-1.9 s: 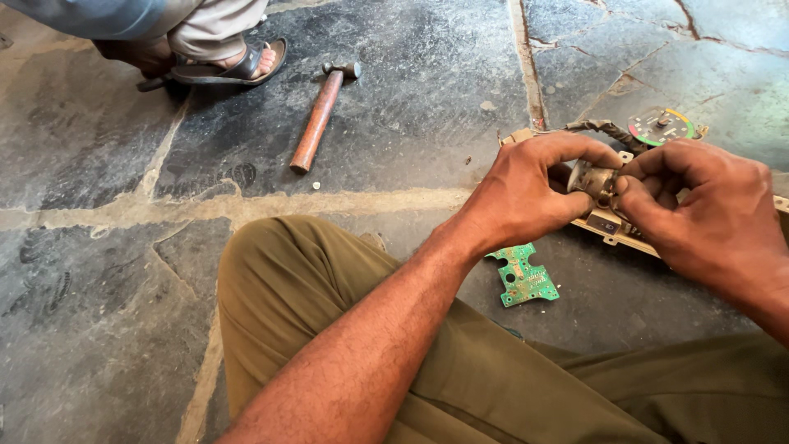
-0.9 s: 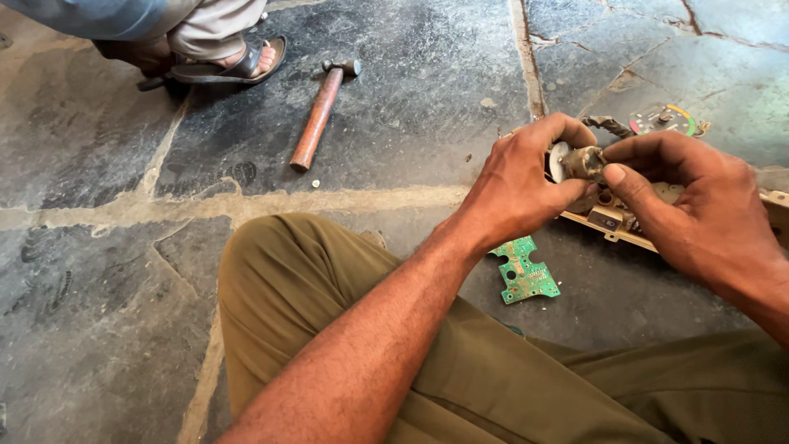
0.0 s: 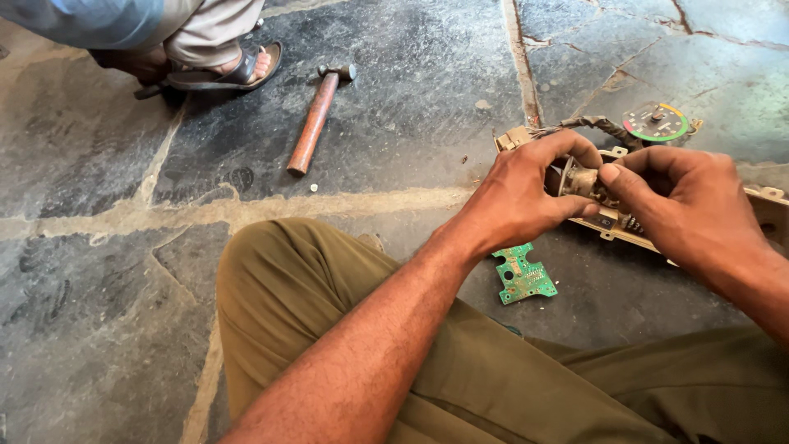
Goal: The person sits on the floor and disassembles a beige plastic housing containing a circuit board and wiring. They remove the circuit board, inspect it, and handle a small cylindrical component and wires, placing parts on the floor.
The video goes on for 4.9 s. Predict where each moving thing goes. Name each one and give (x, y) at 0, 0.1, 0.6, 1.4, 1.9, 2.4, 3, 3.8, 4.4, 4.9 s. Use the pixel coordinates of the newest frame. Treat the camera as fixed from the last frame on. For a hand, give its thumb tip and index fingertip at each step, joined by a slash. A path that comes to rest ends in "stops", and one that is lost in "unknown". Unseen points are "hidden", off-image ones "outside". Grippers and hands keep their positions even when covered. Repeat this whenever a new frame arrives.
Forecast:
small cylindrical metal gauge component: (579, 180) (584, 175) (583, 163) (574, 145) (584, 149) (587, 165) (587, 177) stops
left hand: (591, 210)/(587, 165) (606, 203)/(590, 152) (604, 163)/(600, 135) (572, 129)/(594, 136) (584, 142)/(604, 138) (592, 159)/(605, 151) (599, 176)/(605, 166) (604, 183)/(606, 166) stops
right hand: (610, 178)/(615, 178) (614, 174)/(611, 179) (599, 182)/(592, 194) (622, 164)/(609, 166) (615, 168)/(606, 171) (614, 182)/(606, 180) (605, 202)/(621, 206) (599, 212)/(609, 218) stops

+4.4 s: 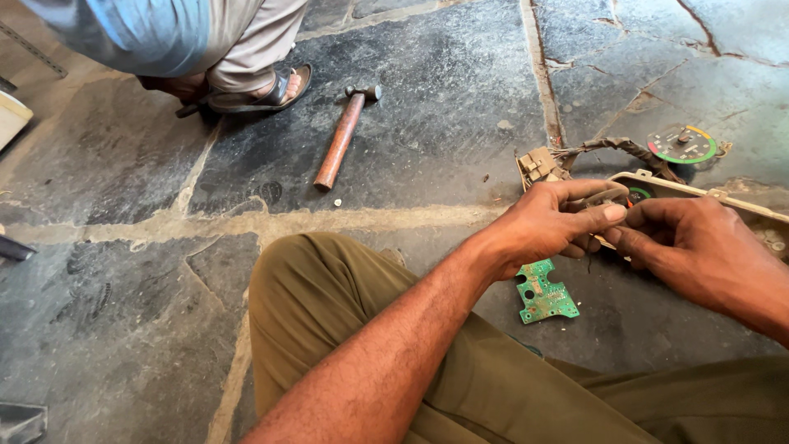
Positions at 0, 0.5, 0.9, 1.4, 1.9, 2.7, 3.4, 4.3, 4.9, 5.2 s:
left hand: (619, 212)/(623, 193) (618, 213)/(622, 192) (619, 214)/(625, 194) (612, 214)/(615, 196) (614, 217)/(622, 200) (611, 220)/(621, 200) (608, 221)/(604, 208) (606, 223)/(611, 206) (610, 220)/(607, 207) (614, 221)/(610, 218)

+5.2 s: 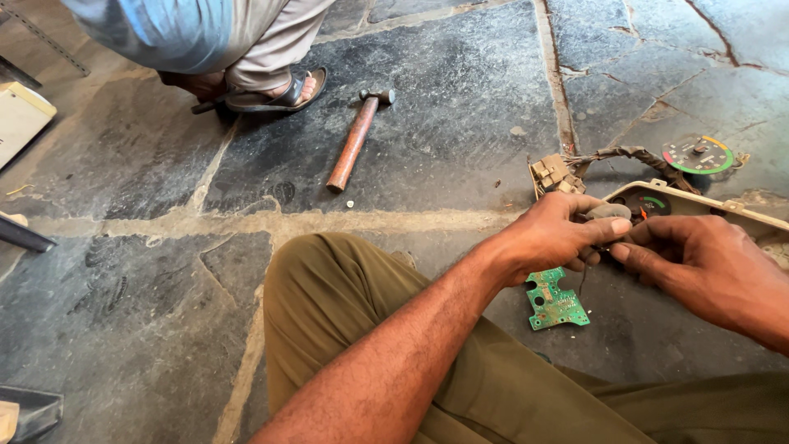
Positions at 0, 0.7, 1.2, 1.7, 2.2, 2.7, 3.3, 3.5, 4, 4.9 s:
small cylindrical metal gauge component: (608, 220) (608, 206) (539, 176) (527, 206) (517, 235) (506, 260) (506, 260) (506, 260) (506, 260) hidden
green circuit board: (555, 300) (555, 300) (555, 300) (552, 278) (578, 247) (572, 218) (557, 220) (536, 207) (538, 210) (549, 231)
beige plastic instrument housing: (697, 215) (697, 215) (697, 215) (697, 215) (697, 215) (697, 215) (697, 215) (697, 215) (697, 215) (675, 247)
left hand: (627, 226)/(622, 224) (618, 203)/(617, 214) (543, 166)/(529, 157) (508, 239)/(497, 219) (552, 228)/(523, 229) (548, 182)/(551, 203) (542, 178)/(554, 195) (522, 156)/(542, 176) (538, 152)/(555, 175) (586, 195)/(551, 189)
right hand: (621, 255)/(630, 260) (634, 228)/(648, 232) (597, 312)/(606, 291) (558, 315)/(596, 292) (600, 283)/(616, 269) (584, 265)/(618, 253) (573, 289)/(603, 287) (577, 291)/(596, 281) (596, 281)/(613, 271) (691, 251)/(710, 233)

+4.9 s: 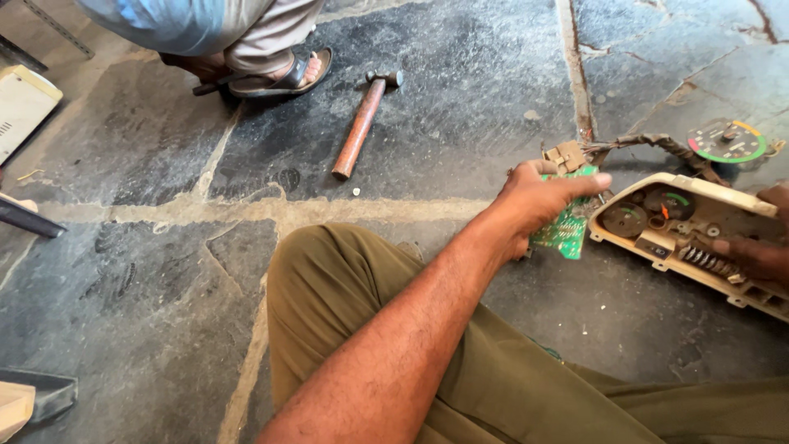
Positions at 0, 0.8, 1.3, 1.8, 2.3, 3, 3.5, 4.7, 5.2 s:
green circuit board: (567, 222) (554, 258) (548, 262) (555, 251) (572, 243) (599, 310) (641, 310) (535, 272) (505, 356)
beige plastic instrument housing: (703, 239) (705, 241) (696, 246) (697, 251) outside stops
left hand: (607, 184)/(569, 177) (589, 260)/(544, 200) (591, 282)/(541, 195) (575, 262)/(543, 199) (594, 249)/(549, 208) (644, 306)/(595, 261) (696, 312)/(646, 278) (581, 253)/(530, 254) (540, 318)/(500, 312)
right hand: (716, 242)/(738, 224) (722, 239)/(735, 226) (742, 239)/(733, 222) (699, 257)/(759, 195) (578, 356)/(607, 358) (597, 368)/(624, 382) (644, 421)/(679, 440) outside unknown

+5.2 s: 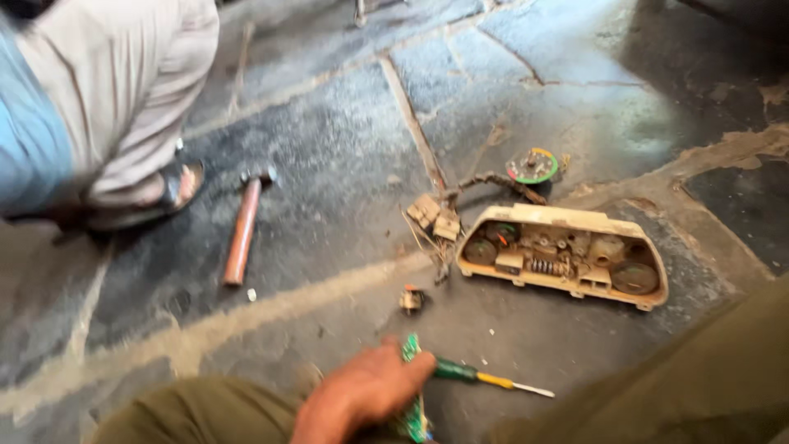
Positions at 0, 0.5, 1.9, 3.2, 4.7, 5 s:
green circuit board: (413, 392) (413, 349) (400, 296) (403, 307) stops
beige plastic instrument housing: (561, 254) (561, 254) (568, 218) (568, 223) (581, 223) (581, 223)
left hand: (423, 349)/(396, 351) (423, 325)/(385, 302) (468, 291)/(433, 270) (380, 217)/(391, 202) (458, 238)/(459, 220) (461, 239)/(458, 214)

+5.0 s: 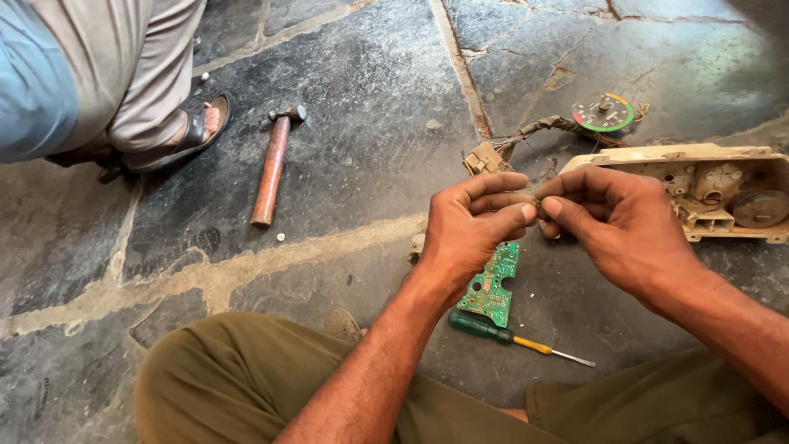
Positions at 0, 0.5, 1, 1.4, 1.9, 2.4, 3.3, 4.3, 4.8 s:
left hand: (529, 212)/(524, 182) (520, 211)/(518, 177) (526, 208)/(528, 168) (530, 211)/(531, 170) (532, 209)/(533, 168) (532, 211)/(533, 170) (546, 218)/(547, 196) (546, 219)/(545, 201) (546, 220)/(545, 203)
right hand: (551, 207)/(541, 199) (548, 213)/(540, 203) (555, 208)/(549, 195) (558, 207)/(552, 191) (562, 206)/(555, 187) (558, 207)/(557, 186) (571, 206)/(566, 189) (572, 206)/(565, 193) (569, 209)/(564, 196)

